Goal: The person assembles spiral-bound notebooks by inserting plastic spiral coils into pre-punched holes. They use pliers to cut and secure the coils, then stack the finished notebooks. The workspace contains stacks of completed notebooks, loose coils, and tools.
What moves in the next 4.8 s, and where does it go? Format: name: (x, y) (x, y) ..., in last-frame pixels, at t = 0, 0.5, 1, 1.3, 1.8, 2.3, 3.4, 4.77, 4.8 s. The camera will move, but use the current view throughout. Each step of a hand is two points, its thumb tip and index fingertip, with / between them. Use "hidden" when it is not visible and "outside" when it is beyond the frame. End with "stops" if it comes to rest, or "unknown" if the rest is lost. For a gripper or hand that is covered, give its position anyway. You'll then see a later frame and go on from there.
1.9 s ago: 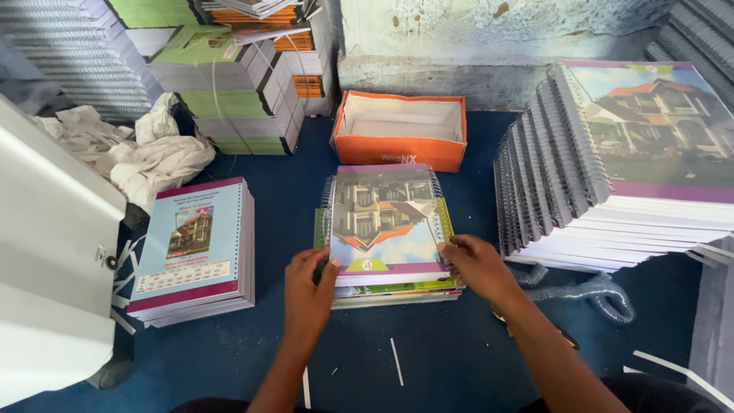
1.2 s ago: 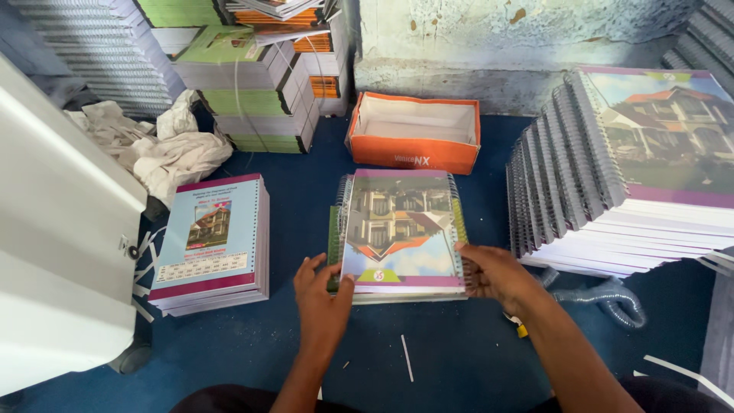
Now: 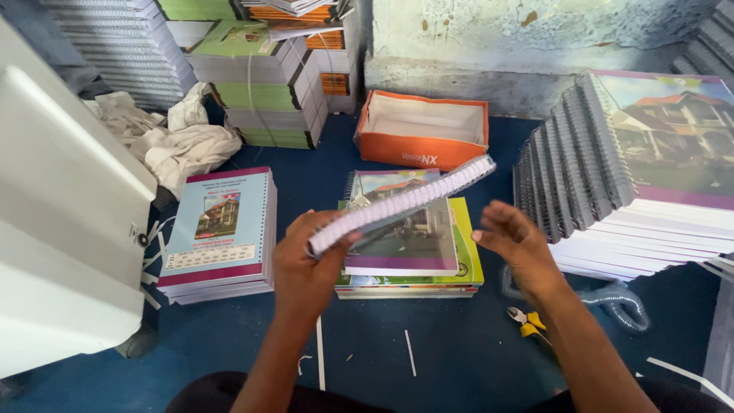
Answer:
spiral notebook with house cover and light blue back: (399, 218) (420, 274) (426, 291) (423, 299) stops
left hand: (356, 234)/(347, 219) (352, 253)/(349, 245) (368, 281)/(364, 267) (373, 298)/(353, 264) (361, 288)/(352, 266) (356, 282)/(355, 267) (359, 300)/(356, 275) (358, 292)/(356, 267) (357, 292)/(356, 266)
right hand: (478, 238)/(493, 208) (489, 265)/(490, 249) (486, 288)/(482, 276) (485, 291)/(499, 259) (473, 297)/(476, 287) (475, 308)/(478, 292) (527, 316)/(533, 287) (536, 287)/(532, 300) (540, 286)/(531, 299)

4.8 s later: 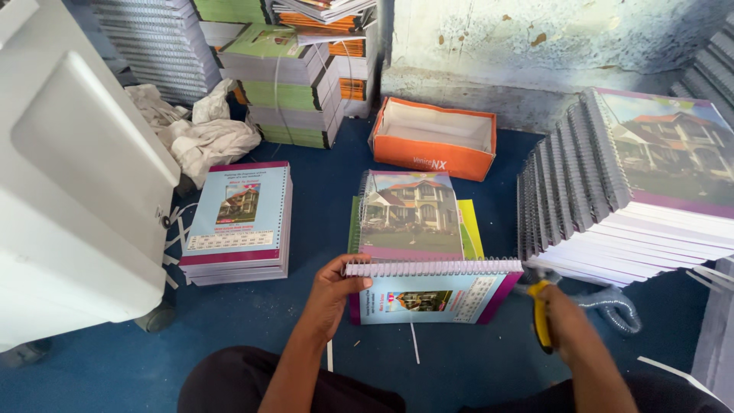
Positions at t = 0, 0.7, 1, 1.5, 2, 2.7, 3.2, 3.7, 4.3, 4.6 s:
yellow and black pliers: (540, 310) (430, 328) (378, 336) (370, 322) (365, 320) (354, 299) (356, 297) (361, 301) (494, 281) (555, 282)
right hand: (542, 289)/(533, 302) (446, 336)/(420, 314) (391, 332)/(374, 332) (374, 305)/(376, 318) (370, 309)/(378, 321) (373, 316)/(391, 315) (365, 319)/(382, 303) (367, 322)/(387, 312) (489, 294)/(481, 281) (557, 276)/(553, 284)

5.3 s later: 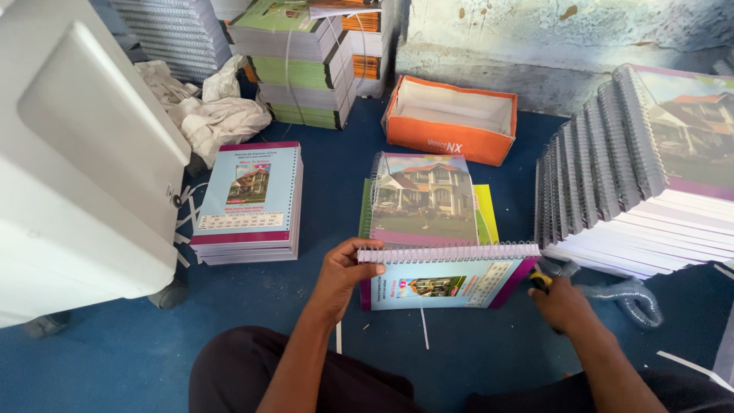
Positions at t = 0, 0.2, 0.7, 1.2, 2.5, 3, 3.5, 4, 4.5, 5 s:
spiral notebook with house cover and light blue back: (444, 276) (447, 278) (437, 272) (435, 278) (424, 273) stops
left hand: (384, 270)/(382, 246) (386, 270)/(384, 246) (375, 259)/(372, 236) (377, 265)/(372, 247) (516, 273)/(519, 242) (520, 265)/(509, 253) (519, 265)/(519, 249) (527, 263)/(525, 249) (521, 265)/(521, 250) (522, 265)/(519, 251)
right hand: (530, 290)/(554, 286) (516, 284)/(531, 235) (492, 271)/(502, 255) (490, 273)/(491, 264) (496, 279)/(495, 266) (539, 263)/(534, 250) (536, 261)/(524, 256) (535, 261)/(529, 258) (528, 267)/(522, 270) (531, 265)/(523, 266)

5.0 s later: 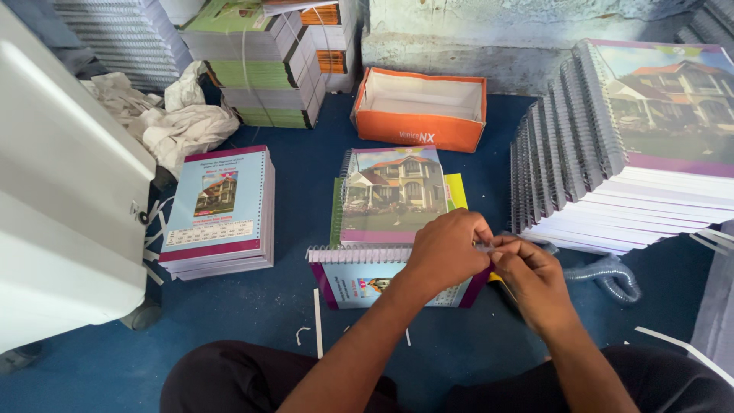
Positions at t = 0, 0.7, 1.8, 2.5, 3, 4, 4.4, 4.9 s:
spiral notebook with house cover and light blue back: (393, 274) (394, 275) (398, 276) (396, 280) (396, 274) (410, 271) (413, 272) (418, 272)
left hand: (488, 257)/(484, 243) (489, 255)/(482, 240) (486, 256)/(488, 241) (488, 263)/(480, 245) (476, 266)/(484, 221) (350, 269)/(340, 252) (354, 272)/(341, 250) (415, 265)/(419, 235)
right hand: (501, 255)/(493, 256) (498, 256)/(490, 256) (508, 243)/(500, 241) (502, 244)/(497, 246) (482, 273)/(477, 233) (469, 264)/(476, 248) (467, 270)/(474, 250) (473, 271)/(478, 252)

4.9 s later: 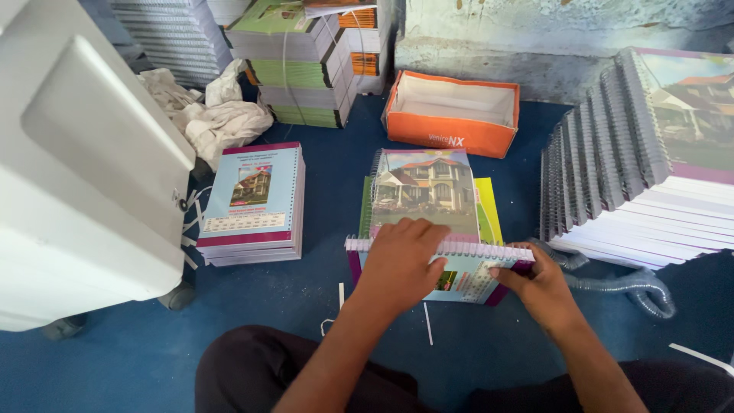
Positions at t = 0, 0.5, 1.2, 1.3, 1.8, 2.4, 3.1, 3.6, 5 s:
spiral notebook with house cover and light blue back: (438, 271) (432, 271) (459, 257) (470, 246) (475, 233) (499, 249) (468, 292) (421, 281) (411, 271)
left hand: (437, 263)/(443, 233) (426, 253)/(433, 240) (459, 228)/(460, 209) (478, 213)/(472, 191) (495, 190)/(466, 175) (472, 219)/(505, 193) (433, 278)/(465, 272) (418, 279)/(426, 265) (504, 252)/(500, 238)
right hand: (494, 273)/(499, 255) (564, 243)/(553, 237) (574, 236)/(580, 234) (557, 233)/(551, 234) (518, 244)/(461, 254) (505, 262)/(482, 270) (497, 260)/(467, 273) (538, 237)/(524, 233) (516, 253)/(508, 245)

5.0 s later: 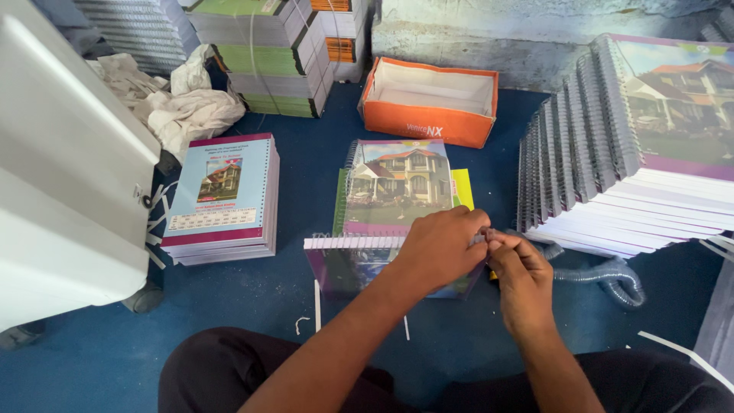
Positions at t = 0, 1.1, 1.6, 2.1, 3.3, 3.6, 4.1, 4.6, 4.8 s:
left hand: (485, 245)/(481, 230) (485, 244)/(483, 230) (476, 263)/(479, 255) (487, 251)/(487, 235) (488, 253)/(484, 245) (485, 261)/(493, 234) (487, 269)/(479, 247) (487, 268)/(479, 243) (489, 267)/(478, 218)
right hand: (498, 245)/(490, 236) (496, 243)/(488, 235) (504, 238)/(494, 232) (499, 244)/(488, 237) (504, 243)/(496, 244) (503, 240)/(494, 242) (502, 247)/(501, 252) (500, 250)/(498, 240) (493, 278)/(479, 231)

